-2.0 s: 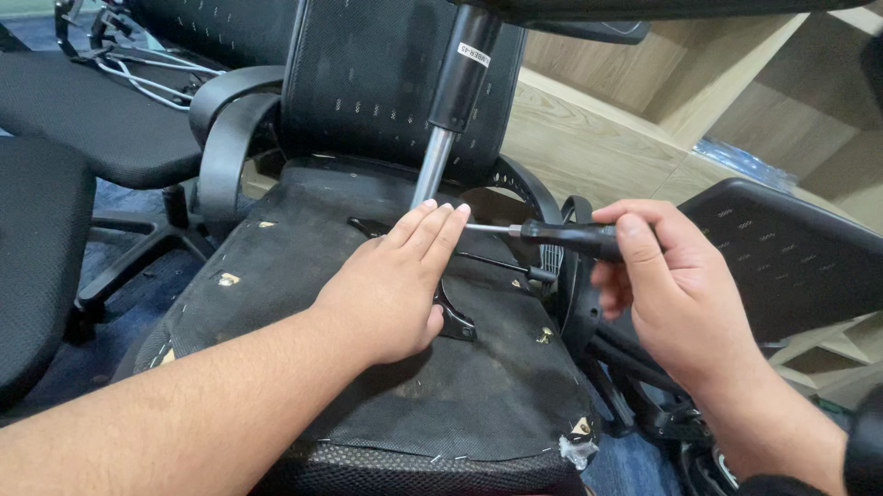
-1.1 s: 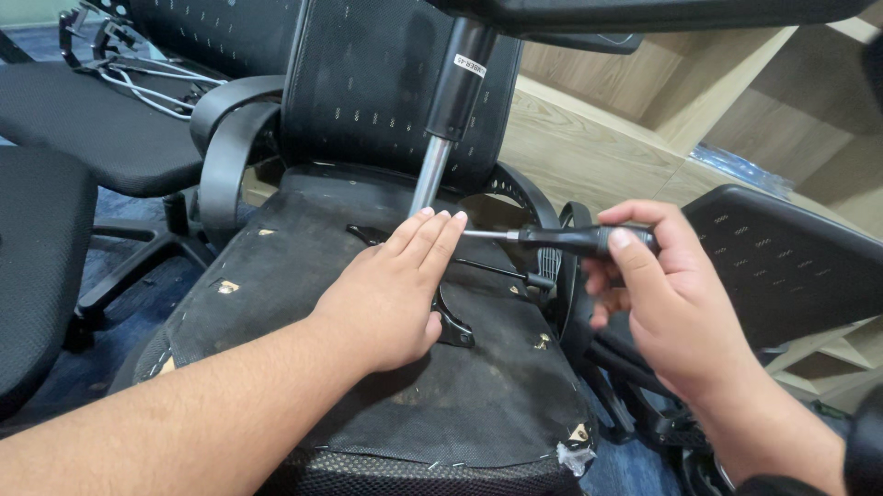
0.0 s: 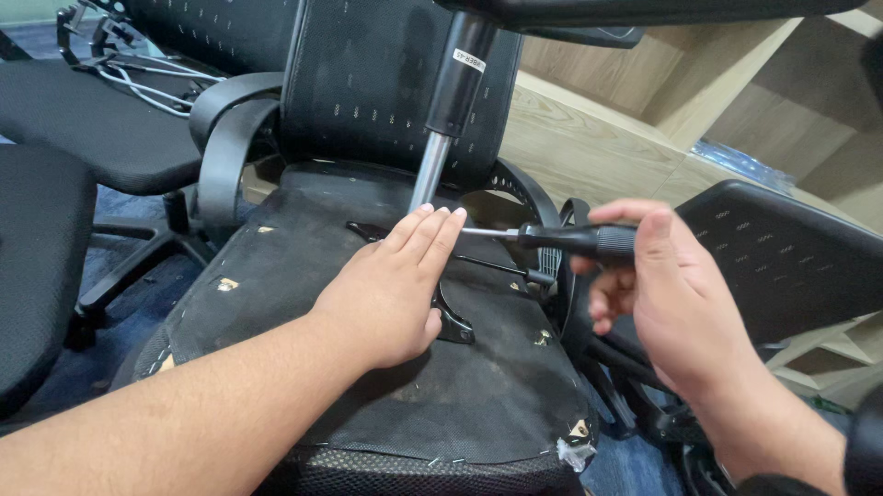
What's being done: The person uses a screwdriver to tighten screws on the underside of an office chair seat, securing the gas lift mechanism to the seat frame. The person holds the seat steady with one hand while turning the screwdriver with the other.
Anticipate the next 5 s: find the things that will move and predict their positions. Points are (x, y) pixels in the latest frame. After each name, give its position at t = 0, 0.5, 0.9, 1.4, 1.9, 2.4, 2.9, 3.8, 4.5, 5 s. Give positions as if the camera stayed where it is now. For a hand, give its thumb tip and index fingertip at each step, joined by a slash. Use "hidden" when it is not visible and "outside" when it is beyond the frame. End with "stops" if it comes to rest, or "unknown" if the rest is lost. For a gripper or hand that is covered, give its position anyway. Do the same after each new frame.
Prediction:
right hand: (653, 225)/(605, 225) (624, 219)/(589, 222) (633, 213)/(588, 220) (616, 226)/(589, 228) (616, 230)/(594, 218) (622, 242)/(613, 217) (615, 255)/(613, 218) (611, 255)/(603, 221) (624, 222)/(595, 223) (619, 226)/(584, 225)

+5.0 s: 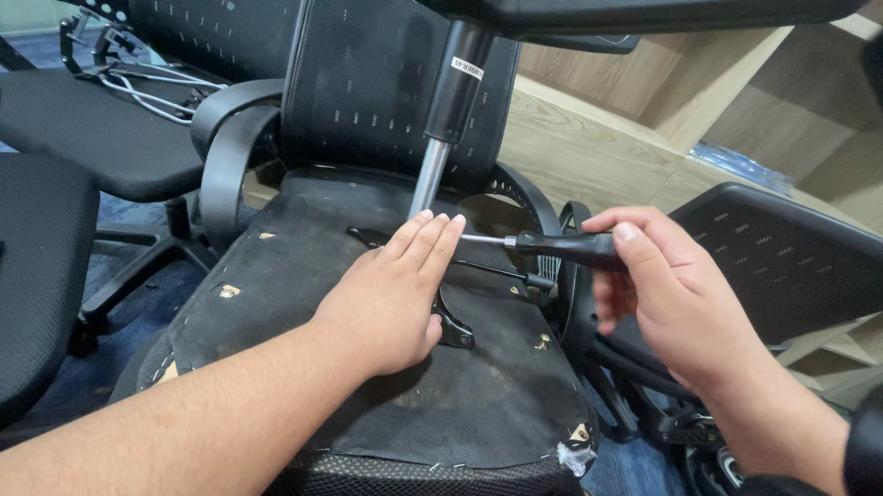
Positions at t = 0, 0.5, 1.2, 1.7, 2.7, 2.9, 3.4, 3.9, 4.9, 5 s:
right hand: (619, 230)/(584, 229) (621, 243)/(604, 218) (628, 222)/(588, 227) (622, 227)/(590, 219) (606, 258)/(596, 225) (619, 233)/(581, 228) (611, 223)/(581, 222) (612, 247)/(590, 230) (608, 238)/(585, 241) (605, 254)/(588, 237)

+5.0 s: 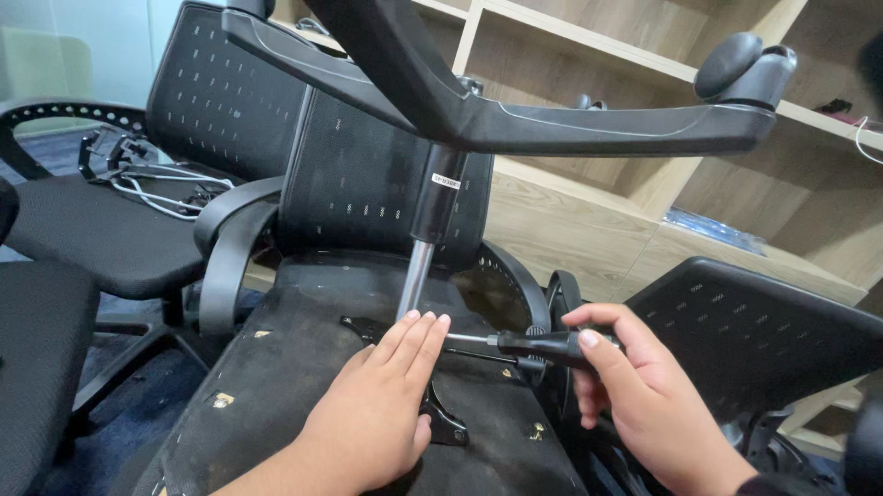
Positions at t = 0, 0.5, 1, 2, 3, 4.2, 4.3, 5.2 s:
right hand: (587, 342)/(570, 325) (588, 342)/(568, 322) (583, 336)/(568, 306) (584, 359)/(574, 325) (587, 331)/(568, 327) (594, 338)/(565, 333) (588, 349)/(567, 335) (585, 346)/(575, 318)

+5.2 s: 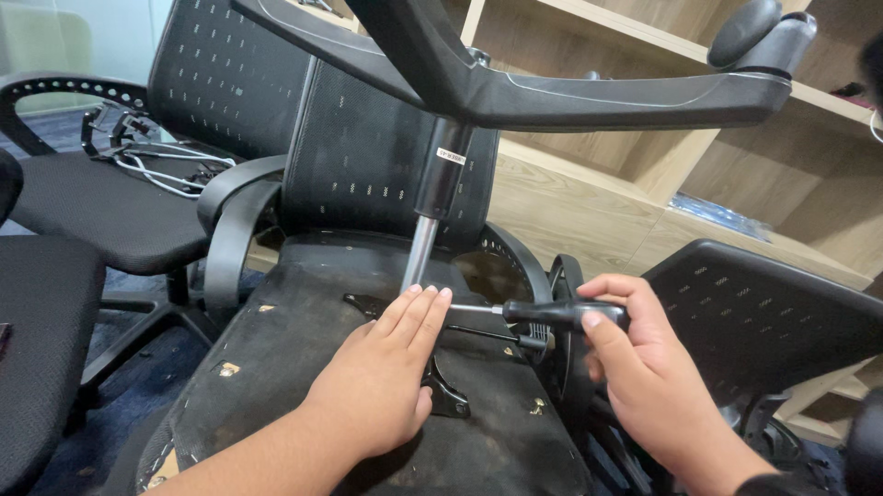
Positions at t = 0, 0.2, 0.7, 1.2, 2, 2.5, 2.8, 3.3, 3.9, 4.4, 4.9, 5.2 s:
right hand: (590, 322)/(580, 294) (585, 332)/(576, 300) (598, 311)/(572, 303) (595, 305)/(569, 297) (602, 302)/(567, 306) (601, 297)/(566, 299) (584, 326)/(572, 295) (607, 300)/(572, 304) (582, 322)/(578, 288) (587, 333)/(581, 287) (580, 329)/(572, 300) (596, 322)/(584, 295)

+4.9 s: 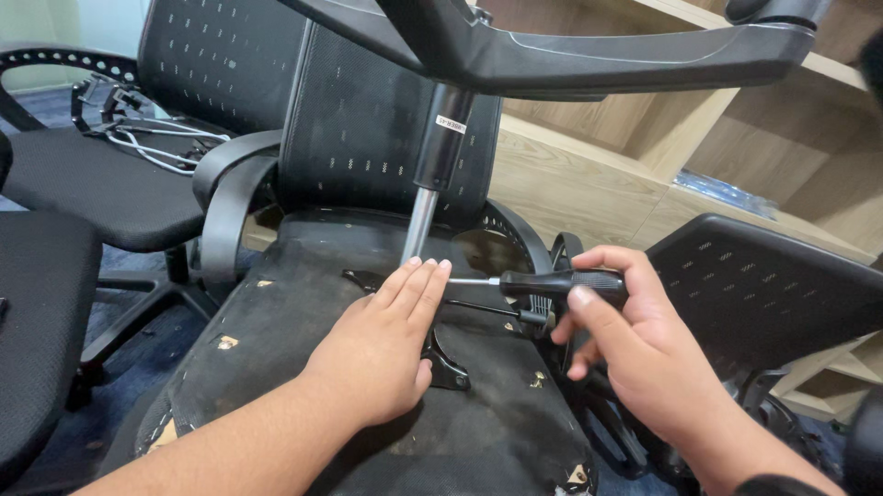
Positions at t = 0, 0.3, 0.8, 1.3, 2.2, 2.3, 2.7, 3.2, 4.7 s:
right hand: (582, 297)/(574, 268) (598, 291)/(587, 264) (590, 308)/(586, 272) (600, 296)/(585, 277) (609, 265)/(565, 273) (590, 282)/(570, 267) (588, 282)/(565, 270) (592, 287)/(580, 260) (596, 287)/(577, 272)

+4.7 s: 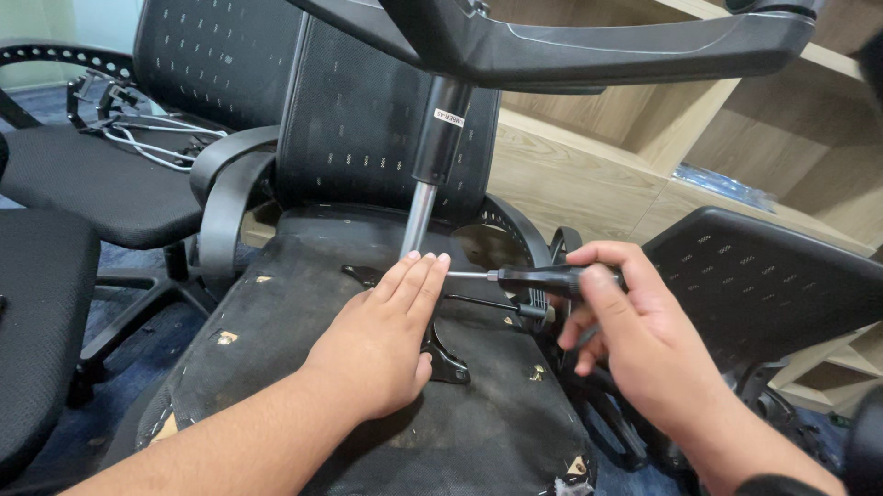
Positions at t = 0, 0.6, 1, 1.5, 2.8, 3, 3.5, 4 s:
right hand: (595, 285)/(576, 270) (590, 270)/(568, 264) (587, 270)/(565, 264) (591, 280)/(570, 268) (590, 279)/(569, 266) (597, 294)/(586, 262) (608, 265)/(569, 275) (594, 261)/(568, 262)

